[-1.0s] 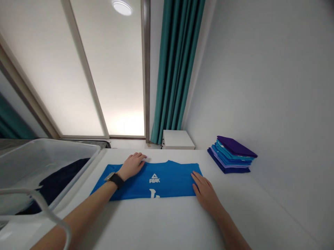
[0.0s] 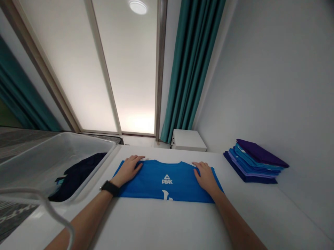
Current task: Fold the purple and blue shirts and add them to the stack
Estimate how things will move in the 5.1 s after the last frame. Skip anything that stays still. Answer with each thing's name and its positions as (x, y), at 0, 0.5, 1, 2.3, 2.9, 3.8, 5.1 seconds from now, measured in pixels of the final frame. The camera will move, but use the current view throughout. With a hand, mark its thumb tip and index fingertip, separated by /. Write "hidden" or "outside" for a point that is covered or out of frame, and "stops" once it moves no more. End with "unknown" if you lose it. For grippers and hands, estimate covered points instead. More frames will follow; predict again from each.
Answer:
left hand: (142, 163)/(145, 158) (143, 164)/(146, 162) (142, 165)/(146, 163) (140, 161)/(140, 158) (143, 165)/(147, 163) (138, 164)/(138, 169) (150, 163)/(149, 167)
right hand: (195, 169)/(192, 164) (195, 169)/(190, 162) (194, 170)/(188, 169) (195, 171)/(191, 164) (194, 172)/(186, 169) (194, 170)/(193, 174) (193, 168)/(193, 171)

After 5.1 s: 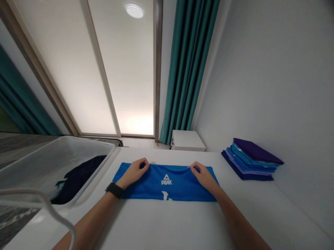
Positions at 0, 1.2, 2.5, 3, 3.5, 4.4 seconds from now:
left hand: (150, 164)/(148, 168) (148, 162)/(150, 163) (139, 163)/(140, 164) (167, 181)/(168, 169) (166, 181)/(167, 168) (133, 174)/(135, 164)
right hand: (192, 168)/(192, 170) (189, 166)/(188, 167) (197, 166)/(192, 164) (173, 179)/(172, 167) (180, 179)/(179, 167) unknown

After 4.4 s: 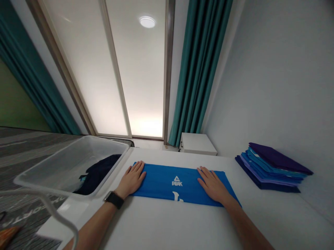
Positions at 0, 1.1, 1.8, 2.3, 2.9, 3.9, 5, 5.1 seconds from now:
left hand: (144, 173)/(146, 164) (145, 165)/(144, 167) (146, 161)/(148, 162) (149, 160)/(146, 167) (145, 159)/(145, 160) (155, 175)/(154, 163) (180, 185)/(179, 172) (180, 186)/(179, 172)

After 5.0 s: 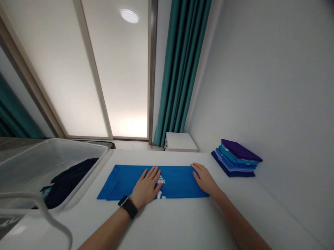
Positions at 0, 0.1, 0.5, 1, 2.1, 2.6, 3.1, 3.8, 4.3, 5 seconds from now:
left hand: (163, 183)/(162, 171) (163, 184)/(162, 171) (163, 183)/(162, 171) (163, 182)/(163, 170) (161, 182)/(159, 169) (134, 177)/(137, 166) (134, 180)/(135, 167) (146, 200)/(155, 182) (147, 202)/(155, 184) (149, 203)/(159, 185)
right hand: (194, 172)/(190, 165) (202, 169)/(197, 165) (202, 176)/(200, 170) (201, 173)/(197, 168) (180, 181)/(182, 170) (184, 180)/(189, 170) (185, 179)/(189, 168) (175, 174)/(180, 165) (175, 172)/(177, 162) (169, 171)/(175, 163)

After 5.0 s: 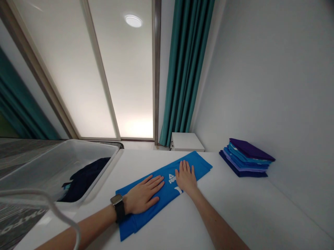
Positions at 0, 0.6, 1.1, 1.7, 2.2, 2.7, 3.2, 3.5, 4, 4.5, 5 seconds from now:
left hand: (159, 200)/(168, 183) (167, 204)/(169, 184) (163, 204)/(170, 185) (176, 203)/(172, 186) (167, 198)/(166, 182) (166, 200)/(166, 182) (163, 202)/(162, 183) (162, 206)/(164, 186) (162, 216)/(167, 193) (159, 230)/(166, 232) (163, 235)/(167, 227)
right hand: (177, 171)/(182, 162) (173, 168)/(176, 159) (170, 168)/(174, 160) (165, 167)/(166, 158) (165, 170)/(168, 161) (164, 174)/(165, 164) (164, 194)/(165, 179) (169, 208)/(169, 188) (173, 210)/(169, 196) (176, 228)/(174, 230) (173, 237)/(167, 231)

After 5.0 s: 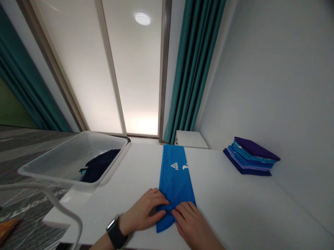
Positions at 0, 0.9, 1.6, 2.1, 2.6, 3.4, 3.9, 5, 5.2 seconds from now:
blue PEAK shirt: (175, 176) (175, 176) (174, 177) (174, 178) (174, 182) (174, 180) (174, 180) (175, 179) (175, 176)
left hand: (168, 214)/(171, 208) (169, 209)/(172, 213) (169, 178)/(169, 182) (165, 184)/(166, 179) (166, 188)/(166, 187) (159, 174)/(160, 174) (175, 206)/(178, 185) (173, 205)/(178, 184) (173, 197)/(178, 179)
right hand: (176, 219)/(171, 214) (189, 217)/(179, 211) (182, 185)/(176, 178) (178, 190)/(176, 180) (178, 193)/(171, 188) (182, 181)/(176, 177) (182, 180)/(177, 176) (190, 181)/(187, 180) (191, 180)/(187, 179)

